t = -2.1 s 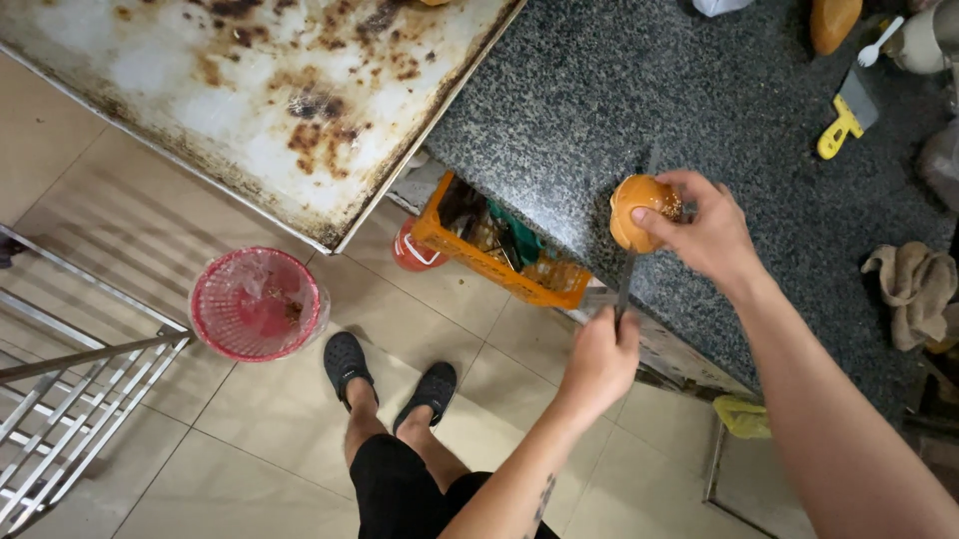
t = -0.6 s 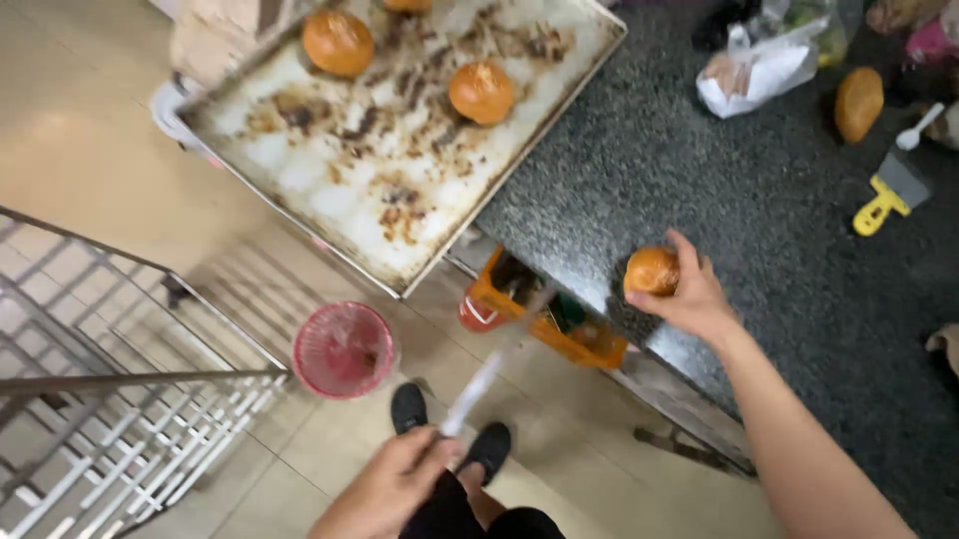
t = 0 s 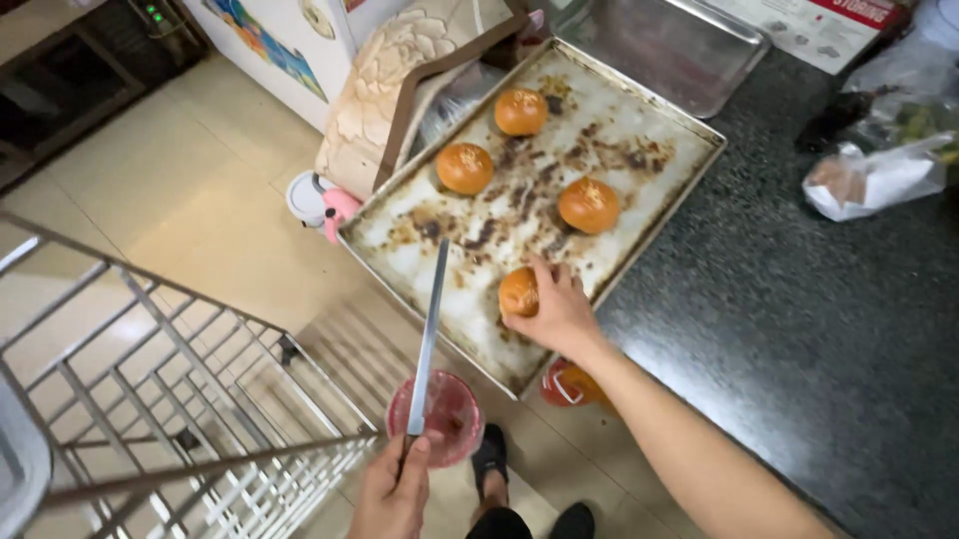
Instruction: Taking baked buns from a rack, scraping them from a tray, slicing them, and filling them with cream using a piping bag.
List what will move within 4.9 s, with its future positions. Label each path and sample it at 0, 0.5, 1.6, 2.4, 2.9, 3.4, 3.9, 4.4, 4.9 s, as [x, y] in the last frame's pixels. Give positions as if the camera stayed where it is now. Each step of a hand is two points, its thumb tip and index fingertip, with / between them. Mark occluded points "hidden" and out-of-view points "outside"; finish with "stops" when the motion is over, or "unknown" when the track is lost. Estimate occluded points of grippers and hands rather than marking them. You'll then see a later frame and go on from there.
long serrated knife: [430, 341] [439, 256] [734, 381] [756, 394] [749, 420] [753, 429] [765, 431] [768, 441] [765, 464]
sesame bun: [589, 205] [581, 204] [793, 398] stops
left hand: [421, 448]/[438, 441] [417, 338]/[429, 338] [706, 454]/[718, 469] [742, 469]/[746, 494] [739, 493]/[741, 517] [749, 500]/[749, 524] [765, 481]/[772, 499] [772, 500]/[769, 517] [754, 528]/outside
right hand: [508, 319]/[527, 254] [571, 227]/[573, 167] [794, 403]/[833, 375] [781, 405]/[806, 373] [783, 406]/[810, 372] [784, 403]/[812, 371] [790, 408]/[818, 373] stops

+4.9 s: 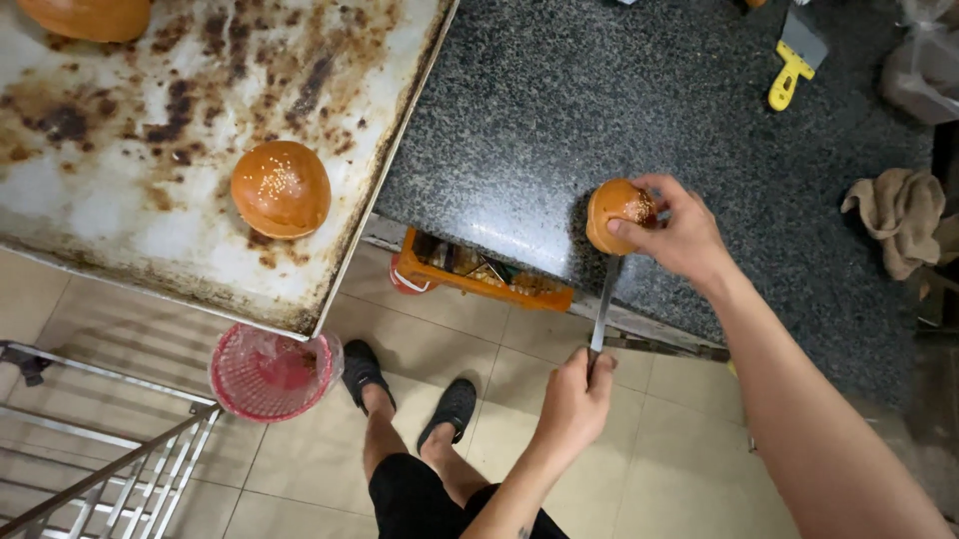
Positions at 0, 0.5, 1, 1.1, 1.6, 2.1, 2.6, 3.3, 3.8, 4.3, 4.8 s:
long serrated knife: [607, 295] [612, 285] [461, 343] [387, 321] [68, 185] outside outside [475, 184] [580, 194] [576, 184] [585, 207]
sesame bun: [620, 216] [621, 212] [612, 205] [598, 192] [336, 71] [337, 95] stops
sesame bun: [85, 13] [85, 13] [85, 13] [85, 13] [85, 13] [85, 13] outside [611, 193] [621, 196] stops
left hand: [607, 362]/[614, 372] [611, 343]/[608, 361] [416, 447]/[426, 448] [348, 436]/[372, 423] [94, 355]/[148, 337] [0, 307]/[51, 288] [29, 331]/[44, 300] [460, 285]/[477, 294] [570, 277]/[582, 298] [572, 269]/[589, 284] [587, 293]/[598, 316]
right hand: [618, 223]/[641, 182] [623, 231]/[642, 187] [597, 237]/[645, 158] [585, 222]/[635, 142] [328, 113]/[336, 2] outside outside [594, 204]/[643, 167] [606, 205]/[628, 164] [609, 214]/[624, 167] [608, 214]/[625, 167]

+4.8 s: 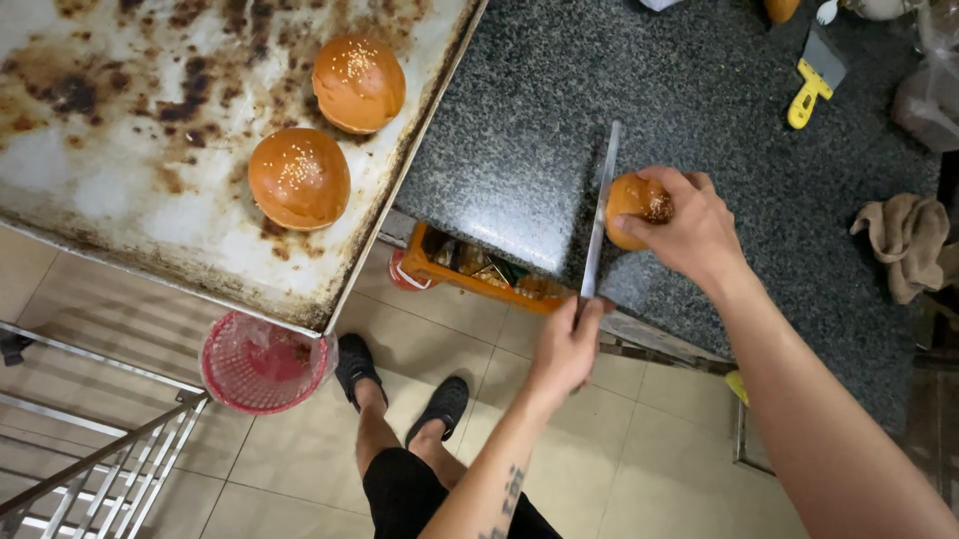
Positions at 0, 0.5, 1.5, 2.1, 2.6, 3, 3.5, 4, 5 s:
long serrated knife: [601, 217] [602, 251] [618, 268] [624, 290] [624, 300] [624, 292] [410, 343] [61, 145] outside
sesame bun: [637, 210] [637, 210] [637, 211] [635, 218] [632, 219] [633, 216] [607, 201] outside [167, 100]
left hand: [598, 304]/[608, 328] [601, 338]/[611, 359] [629, 310]/[626, 332] [626, 367]/[632, 374] [638, 354]/[632, 373] [621, 346]/[622, 359] [378, 458]/[391, 453] [101, 330]/[161, 306] outside/[41, 190]
right hand: [624, 225]/[643, 178] [624, 226]/[641, 182] [627, 218]/[646, 179] [626, 228]/[650, 186] [626, 224]/[649, 187] [627, 226]/[652, 186] [604, 225]/[633, 152] [272, 23]/outside outside

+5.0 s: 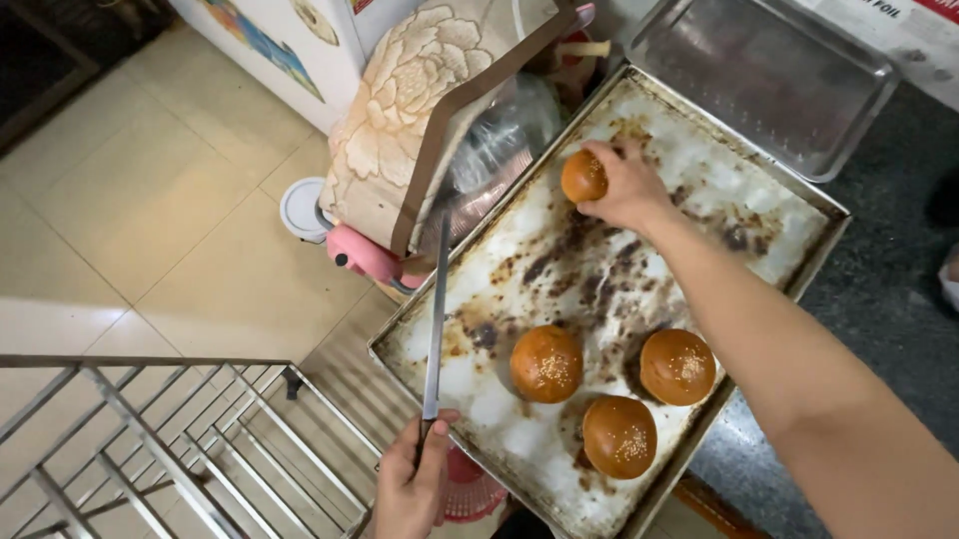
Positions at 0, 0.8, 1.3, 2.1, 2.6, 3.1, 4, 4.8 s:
long serrated knife: [436, 322] [810, 489] outside outside outside outside outside outside
sesame bun: [584, 177] [949, 522] outside outside outside outside outside outside
left hand: [438, 429]/[459, 421] outside outside outside outside outside outside outside
right hand: [585, 212]/[584, 144] [926, 538]/outside outside/[952, 530] outside/[938, 538] outside outside outside outside

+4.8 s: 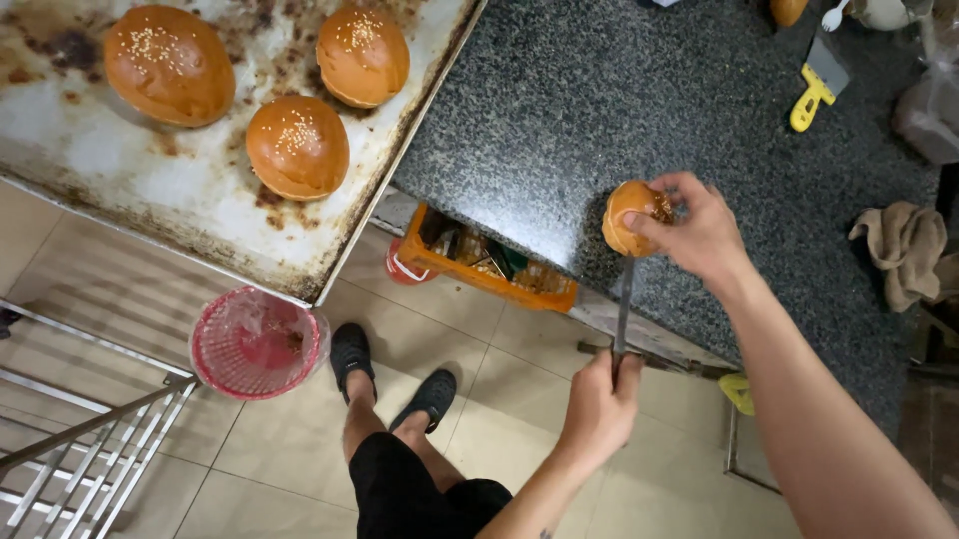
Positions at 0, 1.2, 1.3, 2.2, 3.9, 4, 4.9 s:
long serrated knife: [625, 299] [572, 329] [535, 338] [92, 135] hidden hidden hidden
sesame bun: [635, 219] [633, 214] [629, 212] outside hidden hidden outside
left hand: [634, 362]/[633, 386] [546, 409]/[545, 423] [498, 426]/[492, 435] [91, 261]/[132, 256] unknown
right hand: [632, 222]/[656, 190] [633, 216]/[663, 182] [622, 224]/[660, 172] outside outside outside outside

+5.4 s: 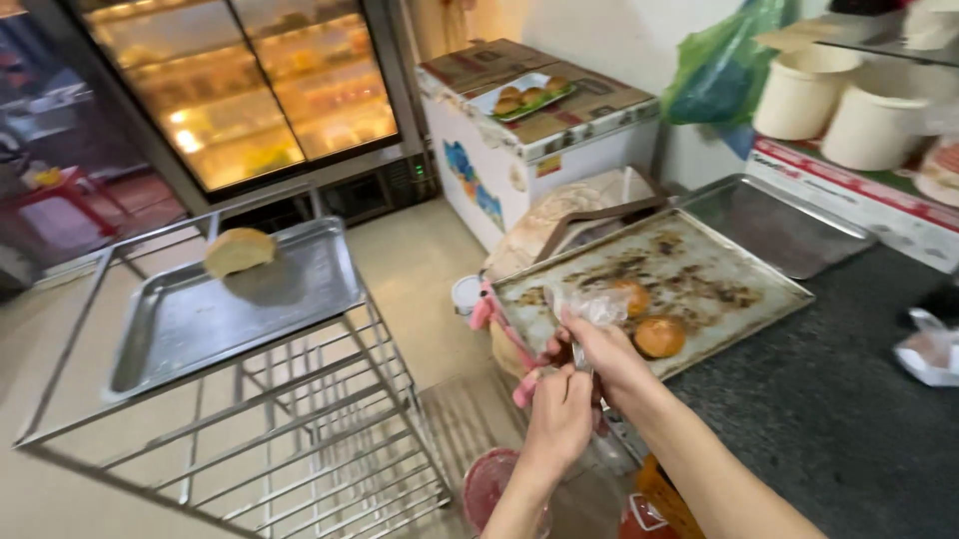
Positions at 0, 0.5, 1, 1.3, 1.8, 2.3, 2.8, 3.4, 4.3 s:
sesame bun: [577, 314] [577, 314] [577, 314] [577, 314] [577, 314] [577, 314] [577, 314] [576, 312] [592, 280]
clear piping bag of yellow cream: [584, 344] [552, 330] [606, 283] [600, 252] [515, 218] [518, 218] [502, 230] [442, 258] [496, 223]
left hand: [580, 378]/[595, 401] [564, 390]/[581, 389] [622, 244]/[657, 256] [599, 271]/[595, 244] [497, 187]/[515, 222] [513, 183]/[524, 220] [479, 199]/[497, 227] [428, 234]/[450, 256] [502, 199]/[519, 237]
right hand: [569, 311]/[567, 340] [516, 248]/[524, 281] [580, 235]/[583, 260] [591, 268]/[601, 244] [577, 243]/[577, 240] [572, 241]/[572, 242] [565, 254]/[567, 256] [558, 316]/[597, 297] [578, 298]/[597, 257]

